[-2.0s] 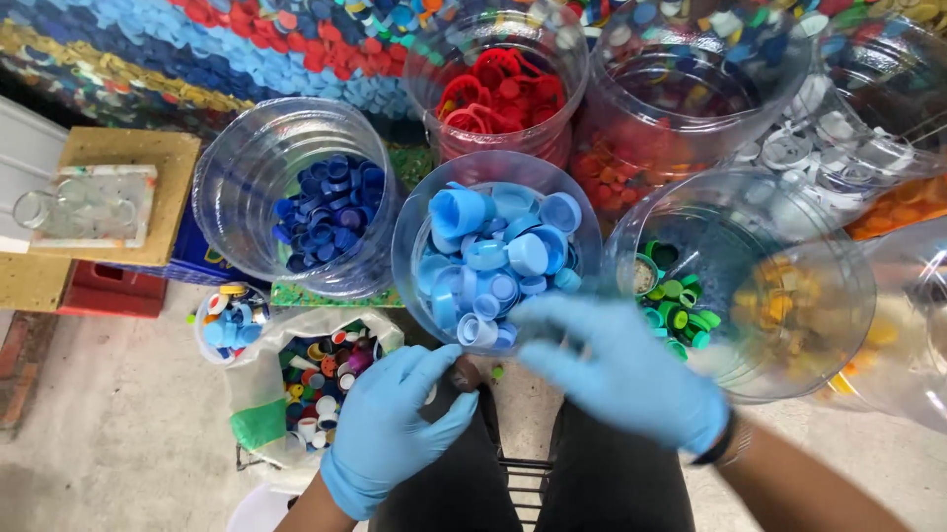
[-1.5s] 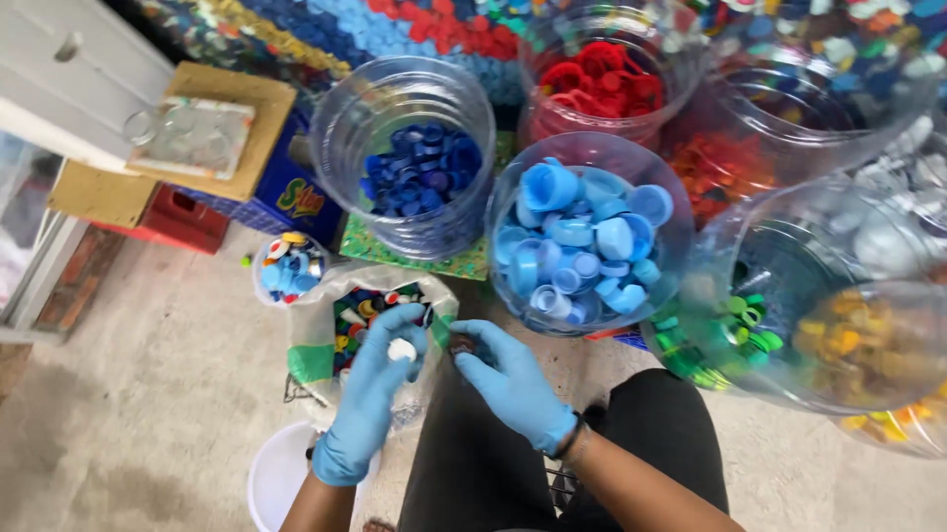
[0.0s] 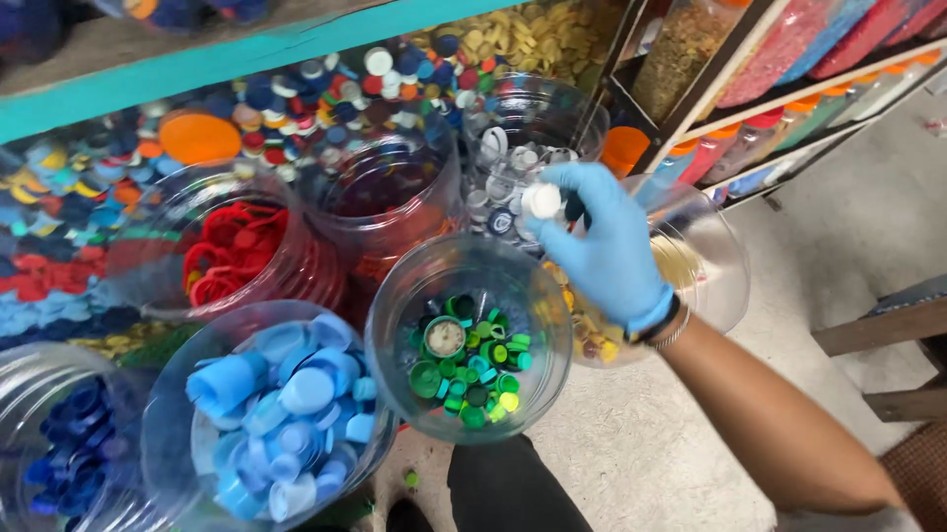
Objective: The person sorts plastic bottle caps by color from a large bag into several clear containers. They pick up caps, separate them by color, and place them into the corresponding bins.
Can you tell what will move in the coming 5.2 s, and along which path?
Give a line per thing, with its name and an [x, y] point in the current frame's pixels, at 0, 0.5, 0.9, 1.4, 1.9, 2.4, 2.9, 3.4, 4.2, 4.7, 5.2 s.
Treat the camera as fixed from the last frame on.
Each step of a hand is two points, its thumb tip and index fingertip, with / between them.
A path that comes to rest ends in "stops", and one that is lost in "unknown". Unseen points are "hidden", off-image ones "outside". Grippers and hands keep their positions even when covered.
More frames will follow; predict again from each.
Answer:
right hand: [525, 216]/[541, 171] [574, 117]/[577, 80] unknown

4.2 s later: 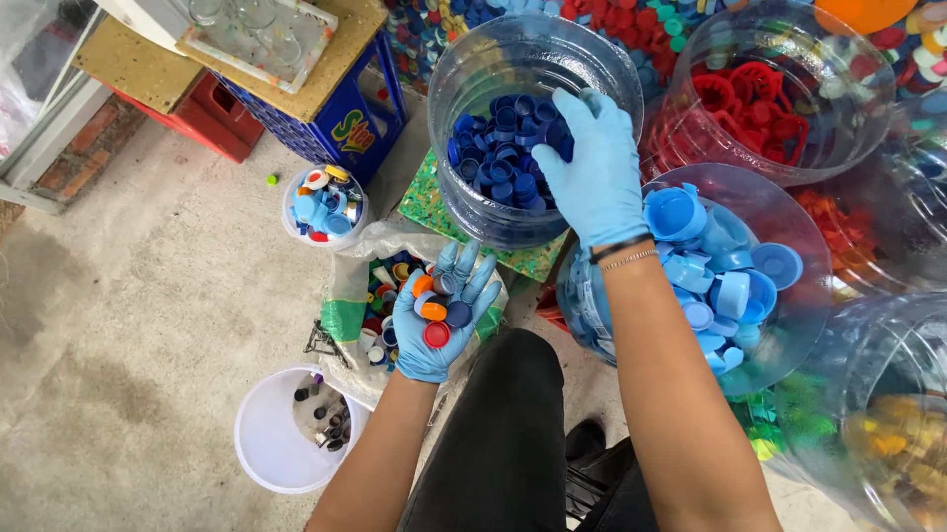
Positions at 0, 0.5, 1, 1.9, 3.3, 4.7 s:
handful of mixed caps: [438, 304] [440, 304] [437, 305] [447, 313] [513, 339] [533, 355]
red cap: [436, 335] [442, 334] [442, 337] [448, 346] hidden [535, 413]
orange cap: [434, 312] [438, 308] [448, 313] [455, 323] hidden [554, 365]
orange cap: [422, 285] [425, 284] [425, 286] [433, 294] [510, 339] [529, 343]
left hand: [419, 273]/[453, 248] [431, 254]/[451, 256] [419, 268]/[453, 245] [431, 278]/[470, 253] [517, 325]/[548, 302] [529, 315]/[555, 323]
right hand: [539, 151]/[551, 100] [460, 326]/[458, 304] [514, 204]/[512, 175] [551, 306]/[547, 298] [515, 373]/[534, 338] [552, 387]/[551, 350]

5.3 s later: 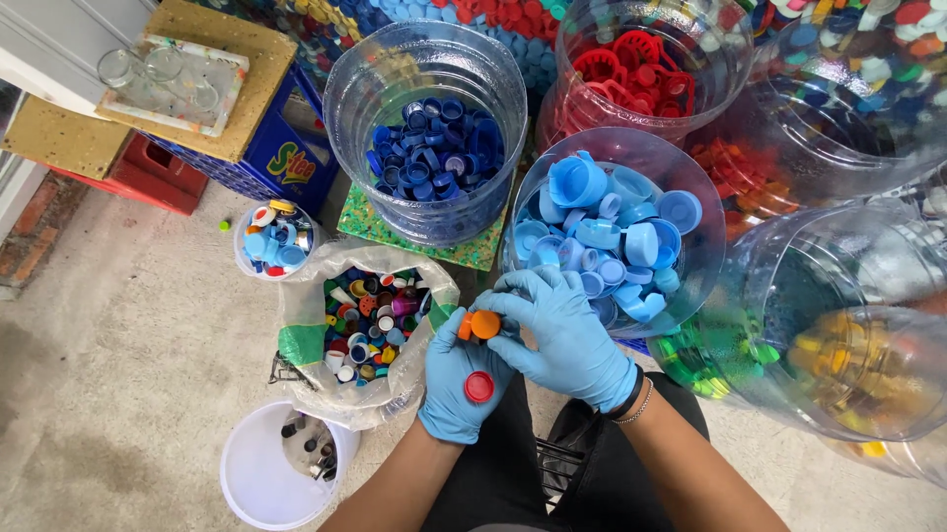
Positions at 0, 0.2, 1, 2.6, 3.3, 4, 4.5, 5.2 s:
handful of mixed caps: [471, 330] [471, 330] [469, 329] [491, 330] [481, 335] [474, 316] [484, 324] hidden
orange cap: [484, 324] [485, 324] [532, 365] hidden hidden hidden hidden hidden
left hand: [464, 303]/[482, 304] [465, 303]/[482, 304] [462, 306]/[478, 290] [462, 311]/[491, 300] [453, 320]/[478, 311] [444, 303]/[474, 289] [467, 315]/[493, 286] [362, 317]/[365, 311]
right hand: [492, 343]/[480, 306] [494, 342]/[481, 304] [491, 334]/[481, 322] [853, 84]/[865, 78] [498, 409]/[489, 400] [685, 73]/[701, 55] [510, 343]/[497, 286] [399, 314]/[397, 293]

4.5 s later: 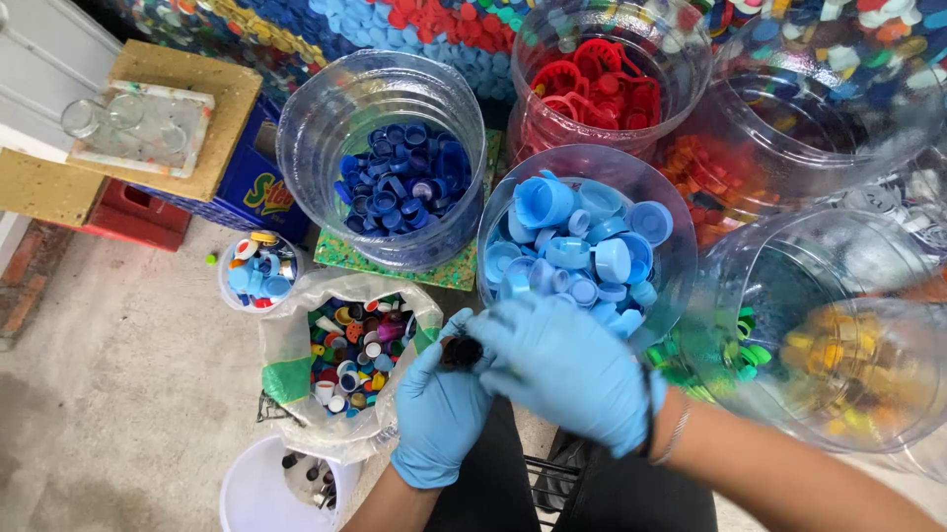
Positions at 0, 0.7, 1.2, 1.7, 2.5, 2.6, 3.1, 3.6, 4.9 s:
handful of assorted caps: hidden hidden hidden hidden hidden hidden [352, 360] [359, 355] [332, 361]
left hand: [440, 346]/[466, 312] [348, 344]/[351, 337] [405, 360]/[375, 335] [402, 365]/[379, 340] [370, 358]/[356, 361] [370, 349]/[363, 358] [330, 331]/[331, 331] [348, 346]/[341, 341] [310, 354]/[314, 344]
right hand: [481, 375]/[463, 318] [380, 343]/[376, 321] [368, 308]/[364, 304] [388, 341]/[396, 315] [372, 360]/[386, 327] [375, 356]/[386, 333] [345, 337]/[347, 334] [350, 339]/[340, 328] [348, 305]/[341, 302]

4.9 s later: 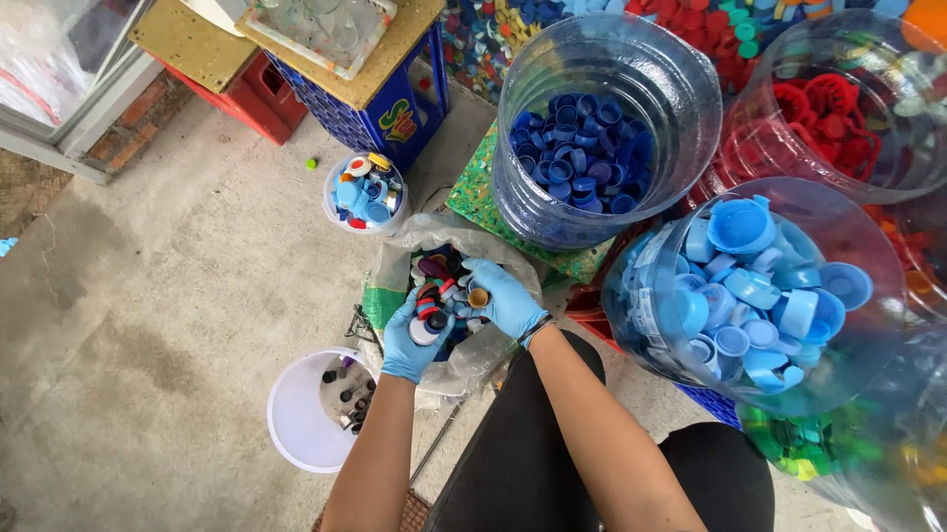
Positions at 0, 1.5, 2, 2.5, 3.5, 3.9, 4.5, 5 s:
handful of assorted caps: [431, 312] [444, 323] [439, 319] [439, 332] [446, 320] [496, 325] [467, 332] [430, 331]
large white cap: [423, 331] [438, 341] [431, 337] [433, 348] [440, 342] [487, 356] [459, 352] [423, 347]
pale blue cap: hidden [486, 303] [488, 313] [482, 314] [745, 322] hidden hidden hidden
black cap: hidden hidden hidden hidden hidden hidden [488, 301] [466, 301]
left hand: [413, 297]/[419, 289] [433, 297]/[440, 290] [425, 294]/[437, 287] [426, 305]/[435, 300] [429, 298]/[447, 293] [476, 306]/[498, 296] [454, 296]/[469, 291] [414, 301]/[431, 288]
right hand: [475, 266]/[464, 260] [482, 284]/[476, 280] [482, 298]/[477, 277] [481, 295]/[469, 283] [756, 338]/[738, 297] [767, 333]/[824, 273] [475, 310]/[476, 304] [474, 286]/[463, 276]

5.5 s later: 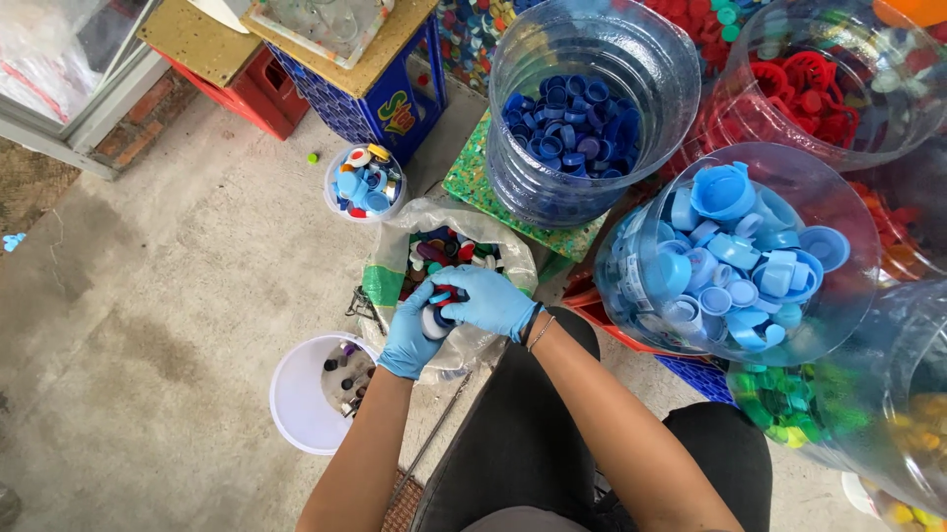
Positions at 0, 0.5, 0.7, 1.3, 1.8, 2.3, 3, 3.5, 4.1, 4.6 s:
handful of assorted caps: [441, 307] [451, 311] [456, 311] [456, 296] [467, 294] [490, 290] [498, 292] [531, 295] [523, 298] [493, 292]
large white cap: [434, 325] [443, 324] [451, 321] [450, 312] [461, 308] [484, 307] [496, 312] [521, 317] [516, 319] [485, 311]
red cap: [444, 294] [469, 295] [472, 296] [525, 269] [704, 240] hidden hidden hidden hidden hidden
small light blue cap: hidden [445, 302] [458, 304] [457, 290] [469, 289] [493, 285] hidden hidden hidden hidden
dark blue cap: hidden hidden hidden hidden hidden hidden [499, 276] [530, 279] [527, 283] [509, 279]
left hand: [430, 278]/[441, 274] [445, 279]/[456, 279] [450, 281]/[460, 283] [443, 273]/[466, 265] [452, 267]/[478, 260] [474, 263]/[503, 255] [490, 262]/[506, 261] [514, 261]/[552, 255] [524, 256]/[544, 260] [479, 257]/[498, 259]
right hand: [440, 310]/[430, 277] [462, 297]/[457, 283] [469, 291]/[467, 289] [520, 268]/[511, 248] [724, 209]/[693, 206] outside [515, 287]/[522, 290] [770, 239]/[782, 215] [541, 302]/[562, 300] [516, 293]/[495, 265]

